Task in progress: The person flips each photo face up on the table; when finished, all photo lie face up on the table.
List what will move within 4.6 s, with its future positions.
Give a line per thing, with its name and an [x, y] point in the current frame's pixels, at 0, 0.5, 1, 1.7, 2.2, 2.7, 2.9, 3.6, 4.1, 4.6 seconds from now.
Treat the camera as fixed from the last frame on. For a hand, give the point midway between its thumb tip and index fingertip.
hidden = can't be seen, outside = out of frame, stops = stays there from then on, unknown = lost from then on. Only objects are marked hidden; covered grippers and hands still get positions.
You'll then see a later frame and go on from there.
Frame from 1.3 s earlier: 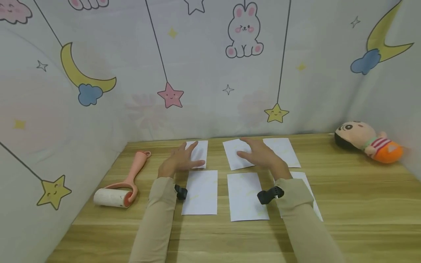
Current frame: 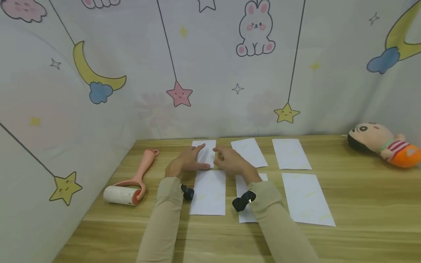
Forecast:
photo of a man in dark clothes, white back: [204, 154] [204, 154] [206, 154] [205, 154] [205, 153] [206, 151] [207, 150] [210, 144] stops
left hand: [204, 154] [202, 154] [199, 154] [198, 155] [198, 156] [199, 155] [200, 155] [205, 146] [205, 140] [204, 140]
right hand: [210, 154] [210, 158] [209, 158] [209, 158] [209, 157] [209, 152] [209, 150] [208, 139] stops

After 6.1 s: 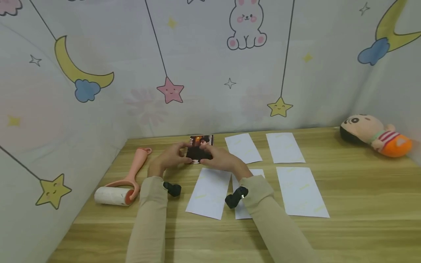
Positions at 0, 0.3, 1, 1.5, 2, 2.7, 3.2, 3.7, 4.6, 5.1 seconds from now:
left hand: [189, 152] [188, 151] [194, 150] [207, 153] [218, 155] [231, 155] [234, 154] [236, 153] [234, 153] [232, 154]
right hand: [197, 153] [199, 156] [226, 153] [243, 150] [247, 150] [249, 152] [248, 150] [247, 150] [250, 147] [253, 144]

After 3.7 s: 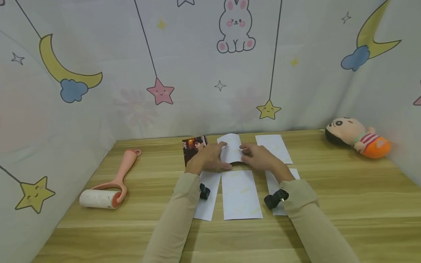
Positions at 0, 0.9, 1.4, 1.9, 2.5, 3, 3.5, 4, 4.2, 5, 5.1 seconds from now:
close-up portrait photo of a man, white back: [231, 148] [232, 147] [235, 147] [239, 144] [235, 144] [228, 146] [224, 147] [222, 149] [225, 150] [232, 152] [233, 152]
left hand: [226, 155] [224, 154] [222, 155] [229, 156] [230, 145] [225, 136] [220, 136] [215, 138] [218, 140] [226, 147] [230, 148]
right hand: [236, 152] [240, 148] [242, 145] [242, 137] [239, 134] [231, 141] [228, 148] [228, 149] [228, 150] [240, 145] [242, 144]

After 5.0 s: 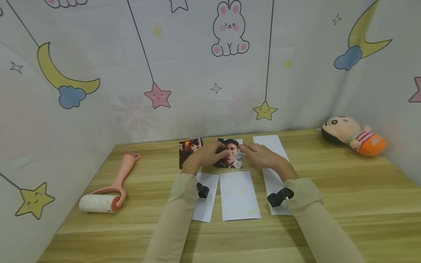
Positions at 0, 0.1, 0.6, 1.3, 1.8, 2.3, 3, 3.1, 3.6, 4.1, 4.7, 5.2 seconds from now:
autumn landscape photo, white back: [271, 149] [271, 149] [271, 149] [271, 149] [271, 149] [270, 148] [271, 150] [272, 150] [270, 148] [268, 146] [272, 141] [276, 141]
left hand: [224, 149] [227, 149] [248, 147] [261, 150] [262, 151] [262, 152] [263, 151] [262, 151] [263, 152] [263, 150] [262, 148] [269, 150]
right hand: [237, 146] [239, 145] [258, 145] [274, 144] [276, 146] [274, 146] [277, 145] [278, 146] [275, 149] [273, 148] [279, 141] [281, 136]

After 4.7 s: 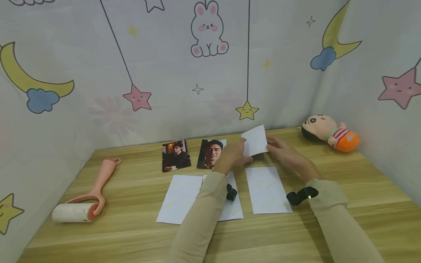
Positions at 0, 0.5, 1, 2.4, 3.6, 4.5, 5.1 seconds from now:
left hand: [245, 148] [251, 150] [251, 141] [243, 151] [243, 150] [224, 146] [185, 166]
right hand: [261, 141] [263, 135] [258, 133] [255, 145] [252, 145] [233, 144] [203, 158]

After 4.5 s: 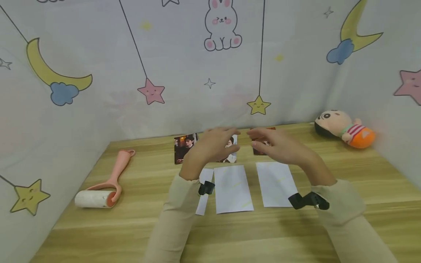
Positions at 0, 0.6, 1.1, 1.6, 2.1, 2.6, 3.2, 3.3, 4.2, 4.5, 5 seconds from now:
photo with a white back: [201, 191] [201, 191] [201, 191] [201, 191] [201, 191] [189, 190] [187, 188] [188, 188] [189, 188] [191, 186] [190, 181]
left hand: [236, 141] [198, 159] [185, 174] [183, 180] [179, 182] [178, 183] [179, 183] [182, 184] [188, 192] [188, 191] [190, 184]
right hand: [245, 139] [215, 152] [203, 168] [199, 179] [199, 179] [200, 181] [200, 182] [200, 182] [200, 178] [202, 174] [198, 164]

